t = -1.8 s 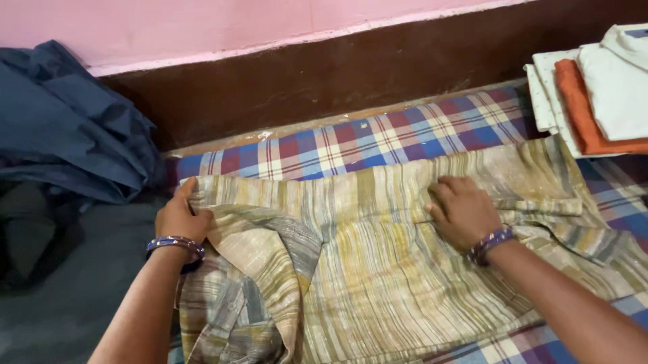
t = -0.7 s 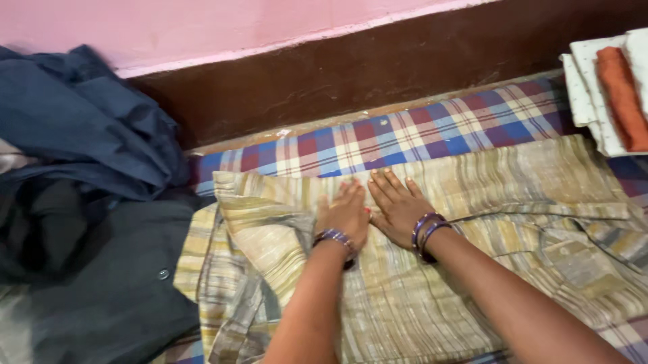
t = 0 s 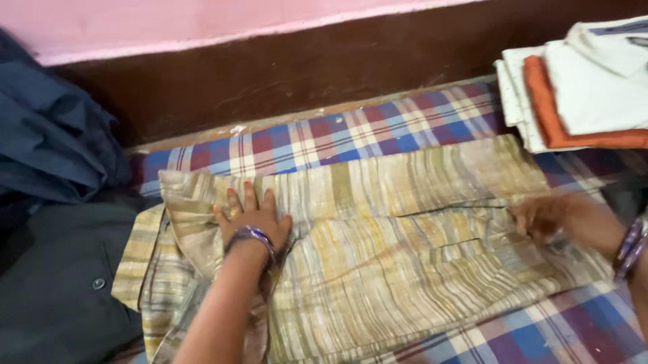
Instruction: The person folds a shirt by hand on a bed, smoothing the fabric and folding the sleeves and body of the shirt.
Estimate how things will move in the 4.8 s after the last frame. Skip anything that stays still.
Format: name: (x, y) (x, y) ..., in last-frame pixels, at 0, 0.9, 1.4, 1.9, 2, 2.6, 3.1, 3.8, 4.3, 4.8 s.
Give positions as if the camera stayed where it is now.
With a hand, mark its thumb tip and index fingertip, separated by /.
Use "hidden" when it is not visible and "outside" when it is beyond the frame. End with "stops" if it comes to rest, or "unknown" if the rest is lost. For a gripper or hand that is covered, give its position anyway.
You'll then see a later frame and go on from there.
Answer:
left hand: (294, 214)/(273, 183) (399, 299)/(386, 253) (399, 298)/(387, 253) (399, 297)/(387, 252) (400, 296)/(387, 252) (399, 295)/(386, 250) (399, 296)/(387, 252) (397, 296)/(382, 254) (375, 289)/(361, 248) (341, 288)/(322, 249)
right hand: (536, 210)/(521, 213) (483, 233)/(479, 220) (480, 219)/(497, 206) (529, 213)/(553, 197) (531, 221)/(556, 204) (496, 216)/(523, 197) (471, 244)/(490, 214) (486, 241)/(489, 214) (440, 263)/(458, 225) (444, 263)/(461, 225)

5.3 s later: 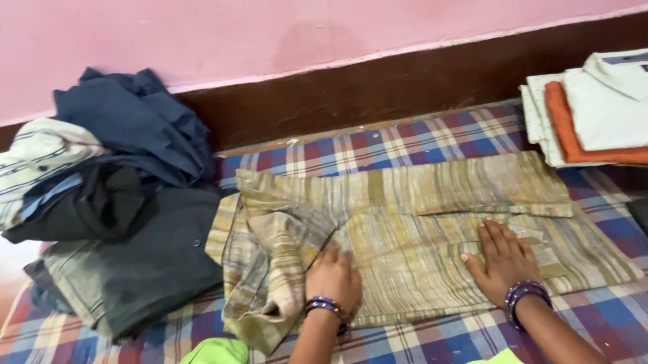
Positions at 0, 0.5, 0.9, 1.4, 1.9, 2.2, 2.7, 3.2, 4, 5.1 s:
yellow-green striped shirt: (405, 245) (407, 248) (405, 249) (408, 244) (408, 245) (404, 243) (409, 239) (397, 246) (388, 248) (403, 243)
left hand: (354, 269)/(345, 250) (341, 274)/(337, 261) (382, 293)/(369, 257) (383, 295)/(367, 257) (384, 294)/(368, 257) (383, 293)/(366, 257) (376, 282)/(364, 255) (257, 272)/(246, 267) (376, 300)/(382, 265) (265, 259)/(265, 252)
right hand: (466, 257)/(483, 224) (465, 256)/(482, 224) (466, 256)/(485, 225) (464, 254)/(481, 222) (464, 255)/(482, 222) (465, 255)/(482, 223) (425, 236)/(443, 220) (341, 276)/(348, 253) (377, 225)/(358, 211) (441, 237)/(423, 231)

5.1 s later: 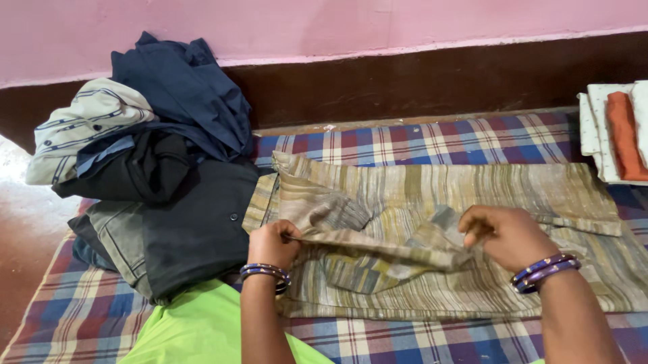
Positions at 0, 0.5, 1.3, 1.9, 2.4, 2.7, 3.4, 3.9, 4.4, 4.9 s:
yellow-green striped shirt: (440, 243) (437, 244) (438, 249) (448, 242) (433, 238) (432, 237) (428, 233) (430, 236) (438, 238) (428, 238)
left hand: (297, 242)/(297, 235) (294, 235)/(293, 229) (304, 199)/(304, 192) (294, 181)/(297, 181) (290, 177)/(294, 172) (301, 179)/(301, 162) (289, 174)/(284, 161) (318, 181)/(294, 177) (295, 183)/(276, 167) (412, 252)/(412, 240)
right hand: (482, 242)/(464, 233) (470, 259)/(445, 241) (523, 219)/(542, 198) (566, 211)/(591, 201) (488, 185)/(496, 174) (349, 271)/(348, 247) (370, 251)/(362, 256) (367, 241)/(365, 238) (384, 235)/(382, 227) (535, 203)/(540, 204)

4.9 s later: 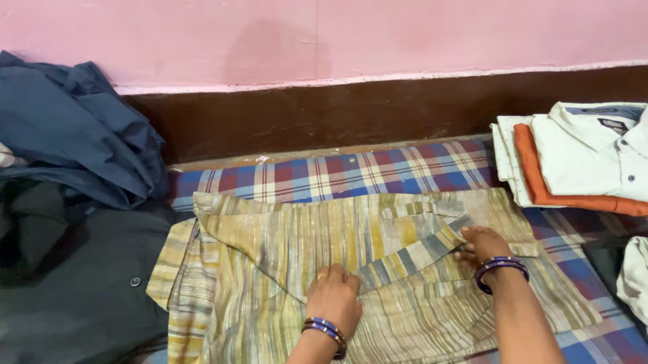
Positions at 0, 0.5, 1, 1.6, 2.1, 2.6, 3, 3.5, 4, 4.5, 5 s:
left hand: (354, 301)/(353, 287) (339, 299)/(345, 299) (343, 290)/(343, 289) (259, 224)/(243, 204) (247, 199)/(226, 187) (325, 254)/(306, 225) (311, 254)/(296, 226) (265, 234)/(248, 212) (233, 226)/(220, 200) (244, 263)/(231, 242) (220, 262)/(197, 247)
right hand: (463, 231)/(467, 231) (465, 225)/(460, 233) (461, 256)/(471, 240) (382, 265)/(394, 225) (383, 278)/(391, 231) (344, 275)/(352, 234) (317, 271)/(326, 239) stops

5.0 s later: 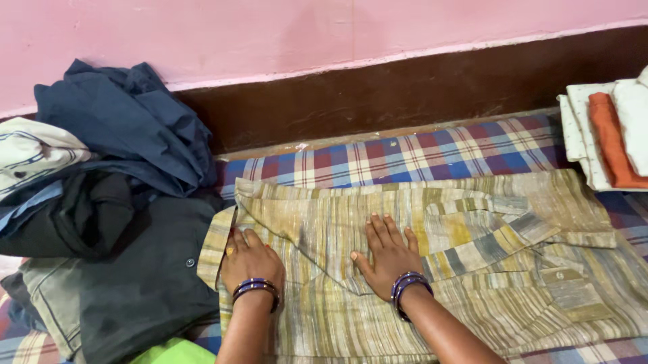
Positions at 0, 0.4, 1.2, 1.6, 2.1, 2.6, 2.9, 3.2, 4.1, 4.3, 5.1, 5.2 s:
yellow-green striped shirt: (420, 268) (420, 270) (418, 269) (417, 270) (414, 270) (400, 273) (391, 273) (395, 274) (418, 274) (413, 274) (408, 278) (407, 277)
left hand: (266, 244)/(245, 230) (268, 245)/(246, 228) (274, 249)/(246, 229) (291, 233)/(260, 211) (370, 257)/(360, 231) (368, 268)/(363, 241) (369, 269)/(365, 241) (369, 269)/(364, 240) (364, 273)/(343, 237) (322, 254)/(314, 240) (187, 250)/(180, 256) (184, 254)/(176, 260)
right hand: (356, 254)/(370, 221) (357, 254)/(370, 222) (357, 254)/(370, 221) (357, 254)/(370, 222) (367, 256)/(371, 219) (422, 234)/(440, 208) (465, 238)/(485, 216) (490, 245)/(510, 220) (479, 242)/(496, 212) stops

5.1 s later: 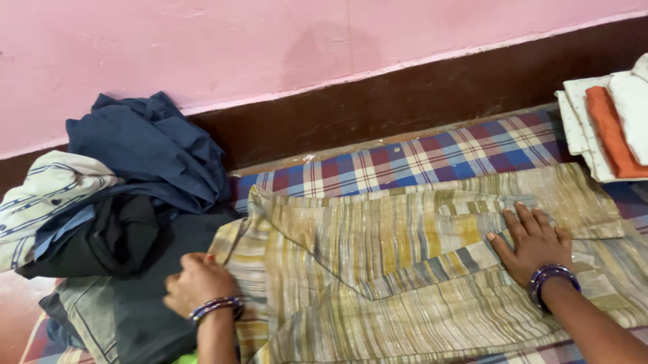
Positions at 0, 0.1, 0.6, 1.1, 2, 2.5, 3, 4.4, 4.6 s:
yellow-green striped shirt: (425, 273) (424, 272) (425, 271) (422, 272) (415, 270) (424, 268) (427, 269) (415, 270) (413, 267)
left hand: (212, 256)/(206, 262) (209, 260)/(203, 266) (297, 250)/(300, 233) (287, 248)/(294, 238) (318, 245)/(296, 212) (320, 252)/(294, 211) (323, 249)/(293, 209) (365, 255)/(358, 228) (395, 308)/(389, 282)
right hand: (492, 238)/(509, 208) (492, 238)/(510, 207) (493, 236)/(510, 206) (495, 237)/(511, 206) (521, 228)/(541, 212) (618, 219)/(635, 200) (468, 269)/(468, 257) (500, 234)/(512, 232) (538, 222)/(569, 213)

